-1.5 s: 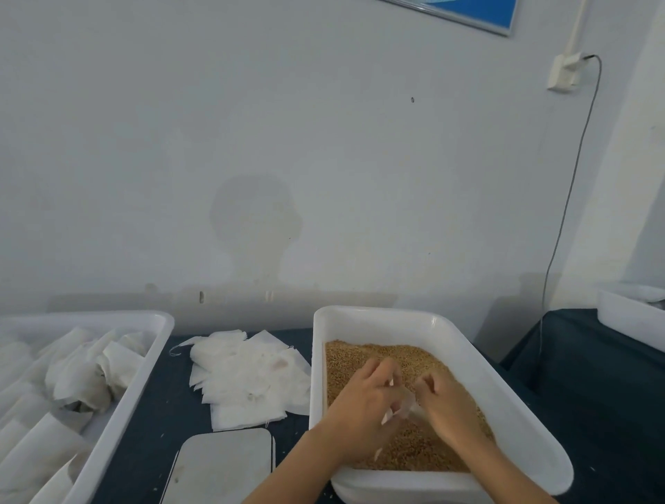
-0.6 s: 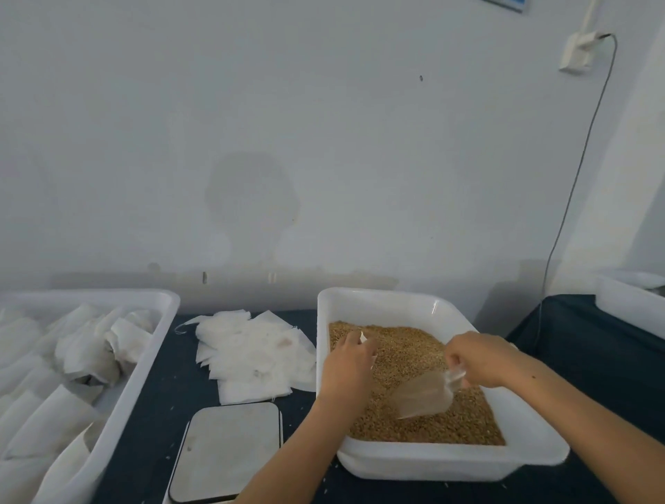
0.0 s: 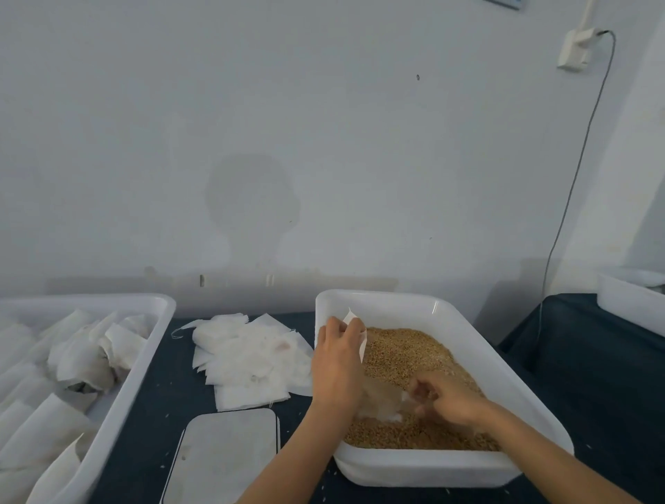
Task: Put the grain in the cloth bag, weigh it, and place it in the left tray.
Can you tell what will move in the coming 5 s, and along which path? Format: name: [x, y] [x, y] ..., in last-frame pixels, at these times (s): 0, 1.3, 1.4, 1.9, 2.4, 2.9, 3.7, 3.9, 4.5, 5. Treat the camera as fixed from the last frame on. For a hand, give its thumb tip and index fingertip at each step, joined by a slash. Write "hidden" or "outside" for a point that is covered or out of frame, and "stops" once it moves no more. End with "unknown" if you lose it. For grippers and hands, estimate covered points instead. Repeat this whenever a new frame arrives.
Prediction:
clear plastic scoop: [384, 400] [436, 357] [434, 356] [419, 338] [422, 376] [378, 403] [428, 342] [429, 344] [422, 333] [396, 382]
white cloth bag: [355, 335] [382, 390] [381, 392] [377, 404] [368, 355] [356, 349] [368, 379] [372, 386] [376, 391] [355, 340]
left hand: [354, 330]/[358, 327] [390, 384]/[388, 376] [391, 384]/[388, 377] [379, 371]/[382, 370] [344, 333]/[347, 337] [336, 323]/[341, 333] [373, 355]/[376, 358] [381, 361]/[381, 363] [385, 361]/[385, 362] [334, 319]/[338, 326]
right hand: [415, 411]/[409, 399] [485, 352]/[473, 343] [481, 347]/[468, 337] [459, 302]/[437, 296] [454, 376]/[454, 368] [411, 400]/[403, 390] [482, 347]/[471, 338] [483, 341]/[469, 327] [469, 314]/[450, 303] [414, 384]/[424, 390]

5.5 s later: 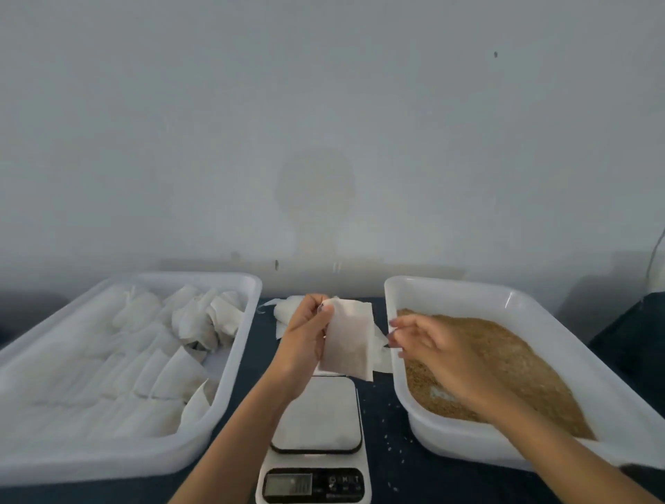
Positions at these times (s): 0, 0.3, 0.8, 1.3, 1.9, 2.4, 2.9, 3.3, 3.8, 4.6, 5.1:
white cloth bag: [348, 339] [316, 370] [322, 390] [322, 391] [322, 391] [316, 393] [276, 372] [222, 319] [195, 363] [195, 378] [190, 376]
left hand: [330, 306]/[335, 313] [302, 334]/[306, 340] [300, 361]/[305, 352] [276, 372]/[288, 363] [276, 374]/[288, 367] [314, 371]/[296, 355] [255, 337]/[263, 324] [203, 289]/[203, 291] [184, 339]/[182, 341] [180, 349]/[178, 342] [223, 320]/[222, 322]
right hand: [393, 332]/[385, 325] [312, 363]/[328, 373] [331, 376]/[335, 385] [354, 374]/[345, 367] [354, 377]/[346, 369] [311, 372]/[317, 361] [268, 349]/[267, 345] [206, 293]/[218, 296] [190, 337]/[189, 343] [213, 328]/[200, 317] [344, 339]/[358, 326]

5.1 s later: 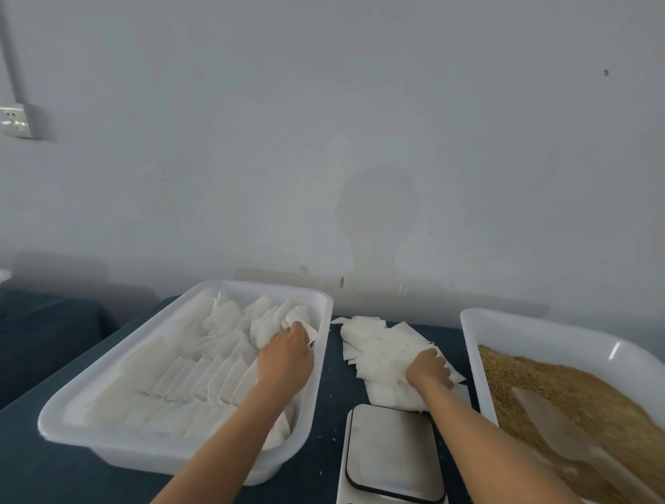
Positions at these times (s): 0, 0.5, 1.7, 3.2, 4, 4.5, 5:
clear plastic scoop: [559, 428] [559, 428] [559, 428] [559, 428] [580, 433] [561, 405] [604, 397]
white cloth bag: [442, 365] [435, 326] [564, 417] [569, 416] [539, 404] stops
left hand: [303, 337]/[302, 338] [339, 325]/[339, 319] [568, 389]/[560, 396] [555, 391]/[566, 401] [543, 383]/[538, 389] [547, 394]/[550, 392] [527, 384]/[533, 383]
right hand: [416, 371]/[431, 358] [440, 312]/[458, 319] [567, 394]/[577, 391] [576, 409]/[581, 420] [635, 440]/[623, 445] [587, 403]/[588, 409] [642, 417]/[662, 424]

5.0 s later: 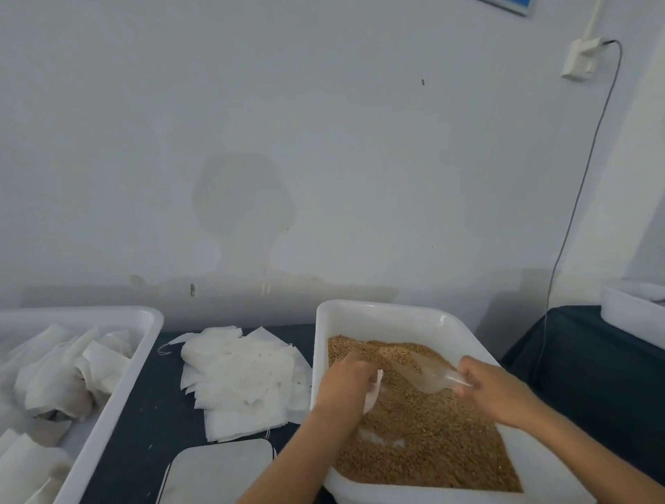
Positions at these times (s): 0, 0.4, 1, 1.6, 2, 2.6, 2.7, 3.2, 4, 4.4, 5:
clear plastic scoop: [424, 373] [433, 381] [430, 375] [431, 380] [407, 412] [398, 416] stops
white cloth bag: [373, 392] [377, 404] [379, 409] [370, 414] [373, 406] [365, 363] [350, 360] [229, 445] [224, 461] [224, 461] [223, 467]
left hand: [366, 376]/[372, 372] [368, 382]/[374, 378] [379, 393]/[378, 385] [371, 381]/[374, 380] [373, 373]/[370, 373] [355, 338]/[341, 322] [332, 352]/[325, 356] [206, 432]/[194, 445] [165, 441]/[160, 429] [156, 441]/[155, 433] [231, 415]/[231, 412]
right hand: [449, 385]/[461, 388] [481, 389]/[485, 387] [466, 361]/[466, 353] [468, 387]/[473, 391] [430, 415]/[434, 392] [363, 363]/[359, 346] [346, 359]/[344, 342] [227, 419]/[239, 425] [259, 409]/[263, 395] [262, 412]/[264, 399] [238, 431]/[247, 408]

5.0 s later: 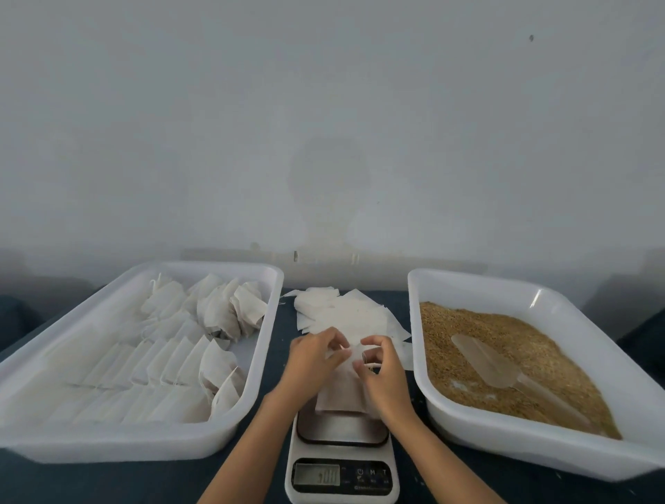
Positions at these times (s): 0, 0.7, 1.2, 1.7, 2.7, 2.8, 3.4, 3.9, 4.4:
white cloth bag: [344, 382] [431, 306] [502, 348] [499, 352] [414, 320] [384, 332] [346, 378] stops
left hand: [348, 346]/[347, 344] [418, 269]/[413, 281] [469, 324]/[464, 335] [467, 325]/[459, 333] [392, 305]/[392, 312] [363, 315]/[361, 323] [323, 366]/[317, 359] [294, 364]/[295, 358] [295, 366]/[299, 359]
right hand: [353, 360]/[360, 343] [423, 327]/[428, 314] [513, 352]/[515, 332] [507, 357]/[508, 340] [409, 308]/[424, 314] [379, 317]/[392, 315] [348, 358]/[354, 346] [379, 358]/[381, 345] [377, 360]/[378, 350]

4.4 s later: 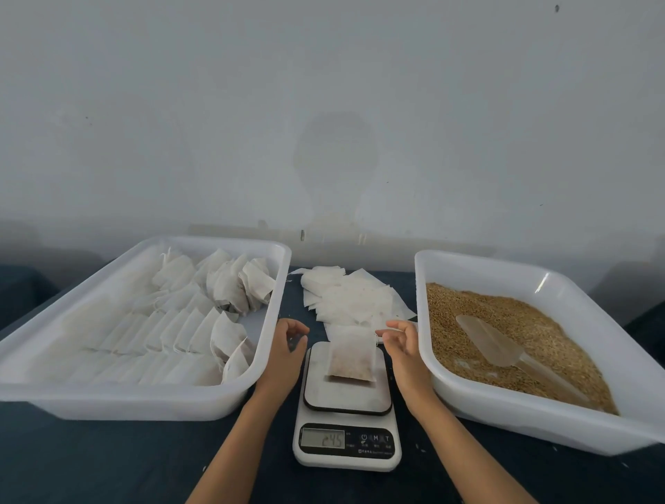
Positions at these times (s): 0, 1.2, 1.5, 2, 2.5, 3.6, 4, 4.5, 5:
white cloth bag: [352, 353] [224, 280] [214, 289] [214, 303] hidden hidden hidden hidden hidden
white cloth bag: hidden hidden hidden hidden hidden [366, 281] [473, 288] [494, 343] [499, 340]
left hand: [303, 339]/[307, 332] [210, 277]/[205, 276] [203, 292]/[193, 292] [200, 310]/[190, 298] [239, 261]/[236, 253] [332, 283]/[327, 277] [440, 262]/[444, 274] [503, 310]/[506, 318] [499, 310]/[504, 321]
right hand: [383, 335]/[384, 326] [237, 261]/[229, 249] [226, 306]/[231, 293] [231, 325]/[233, 314] [286, 262]/[276, 257] [368, 261]/[382, 270] [480, 272]/[479, 276] [497, 300]/[483, 323] [499, 301]/[493, 320]

